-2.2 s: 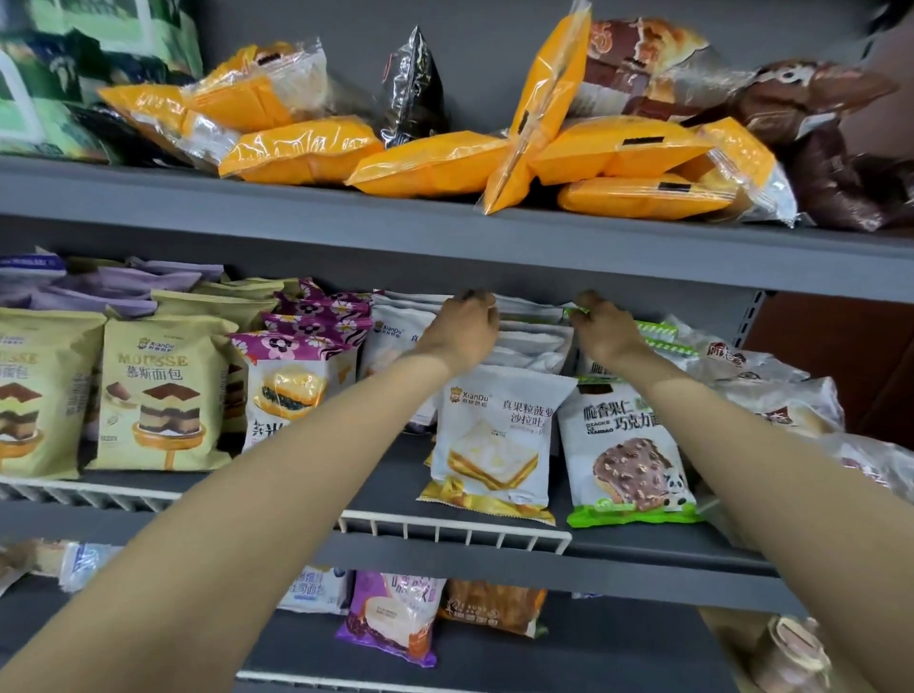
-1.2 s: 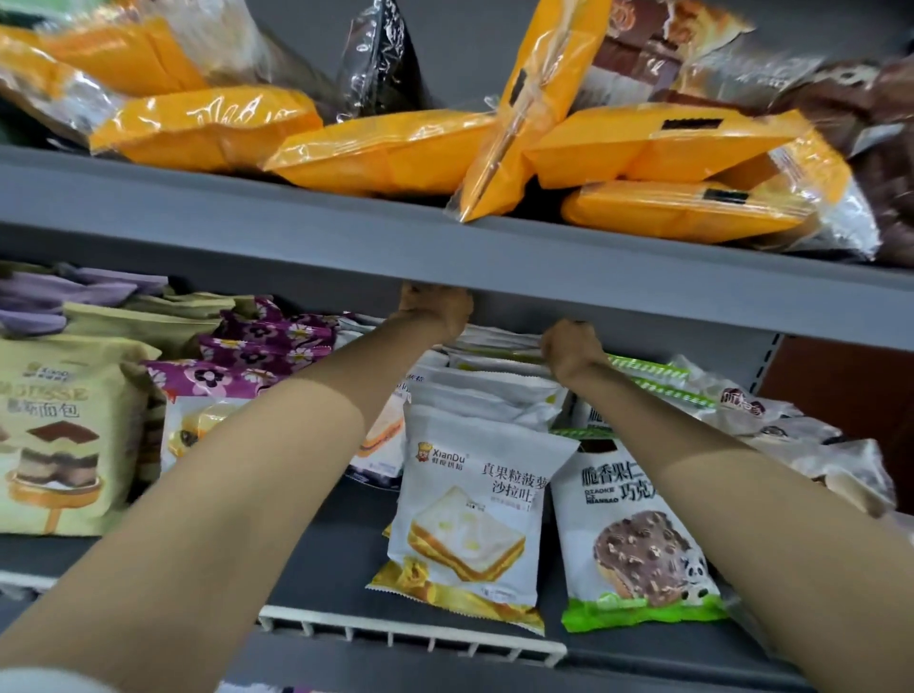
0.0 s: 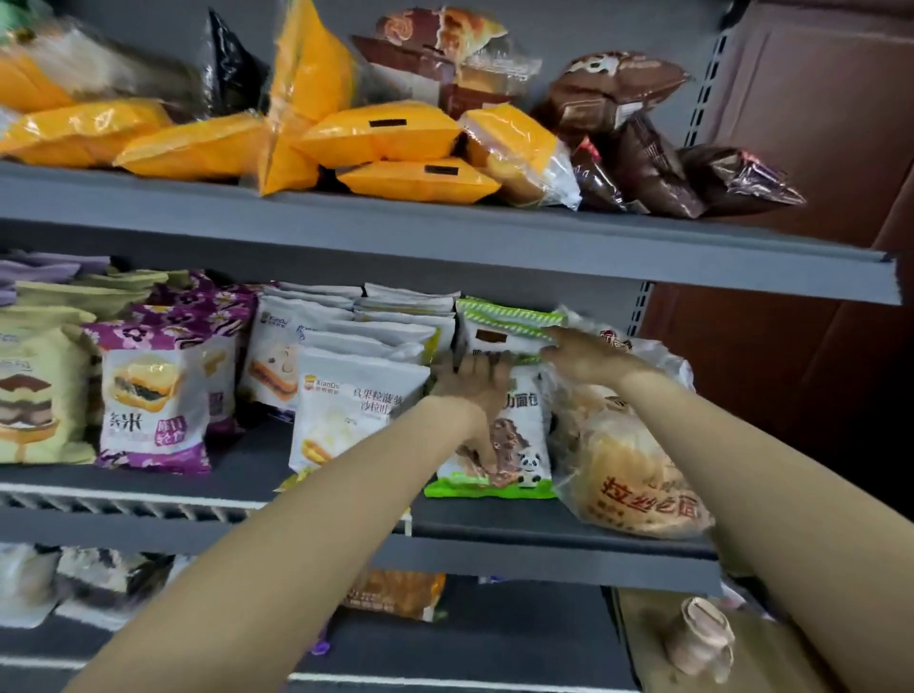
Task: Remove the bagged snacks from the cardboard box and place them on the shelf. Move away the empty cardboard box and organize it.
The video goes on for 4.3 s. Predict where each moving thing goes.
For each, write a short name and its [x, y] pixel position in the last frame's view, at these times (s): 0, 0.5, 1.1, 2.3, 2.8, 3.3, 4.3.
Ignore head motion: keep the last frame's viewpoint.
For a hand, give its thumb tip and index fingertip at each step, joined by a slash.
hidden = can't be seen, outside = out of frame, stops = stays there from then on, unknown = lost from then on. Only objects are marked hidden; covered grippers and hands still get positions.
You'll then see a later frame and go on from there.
green and white chocolate bread packet: [503, 440] [517, 403] [515, 403] [494, 390] stops
green and white chocolate bread packet: [503, 339] [498, 320] [491, 317] [498, 323] stops
clear bag of round bread with red lettering: [636, 476] [636, 476] [636, 476] [653, 473] [672, 473] [657, 473] [588, 530]
left hand: [491, 470]/[499, 351] [494, 408]/[514, 327] [494, 431]/[510, 326] [661, 467]/[630, 398] [703, 465]/[621, 381] [689, 444]/[634, 380] outside
right hand: [542, 347]/[538, 328] [553, 318]/[561, 302] [524, 314]/[524, 293] [668, 485]/[643, 385] [669, 370]/[652, 352] [625, 377]/[631, 357] [85, 582]/[57, 606]

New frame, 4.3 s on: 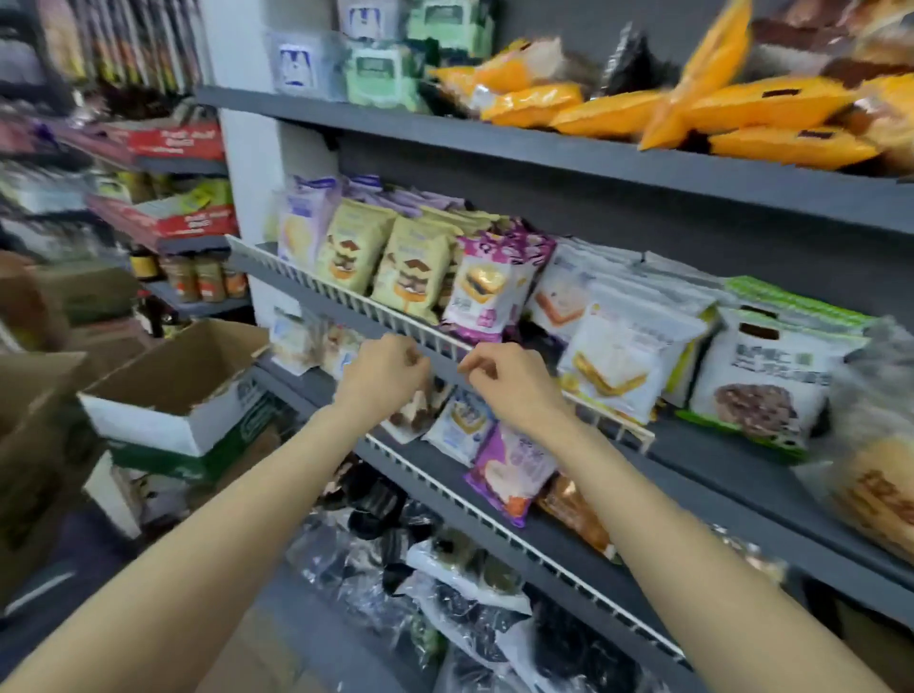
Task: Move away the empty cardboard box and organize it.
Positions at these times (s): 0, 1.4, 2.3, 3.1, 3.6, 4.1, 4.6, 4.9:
brown cardboard box: [36, 443] outside outside hidden hidden hidden hidden hidden
left hand: [423, 355]/[415, 378] outside outside unknown
right hand: [476, 364]/[458, 372] outside outside unknown

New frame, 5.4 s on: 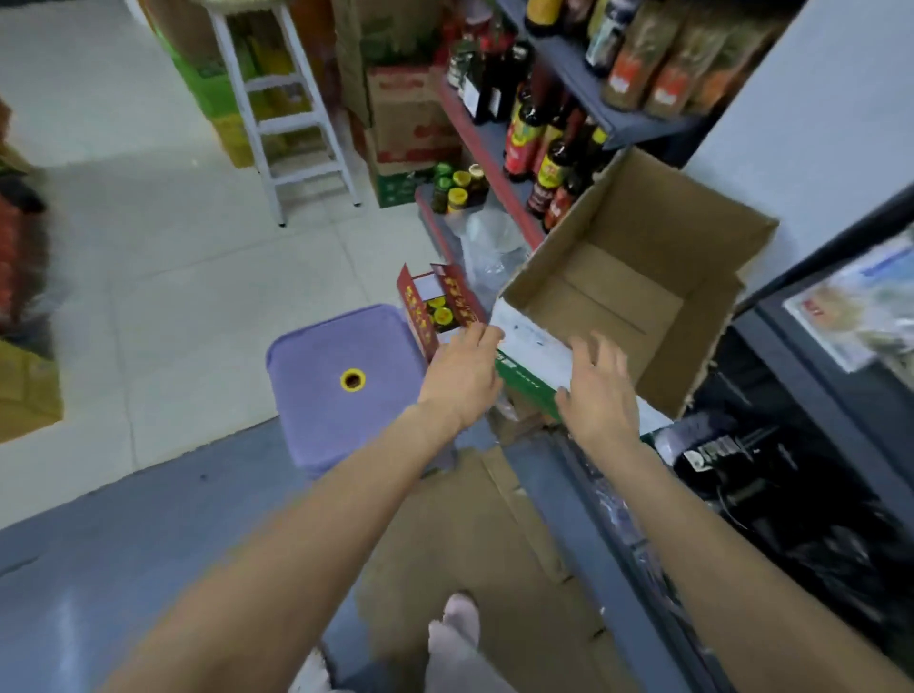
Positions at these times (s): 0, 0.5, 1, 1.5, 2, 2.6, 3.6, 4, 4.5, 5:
green and white cardboard box: [628, 293] [600, 305] [380, 324] outside outside outside outside outside outside outside
left hand: [491, 368]/[497, 330] [531, 346]/[530, 338] [241, 414]/[244, 402] outside outside outside unknown
right hand: [567, 384]/[575, 337] [595, 383]/[587, 368] [309, 435]/[327, 435] outside outside outside outside outside outside outside

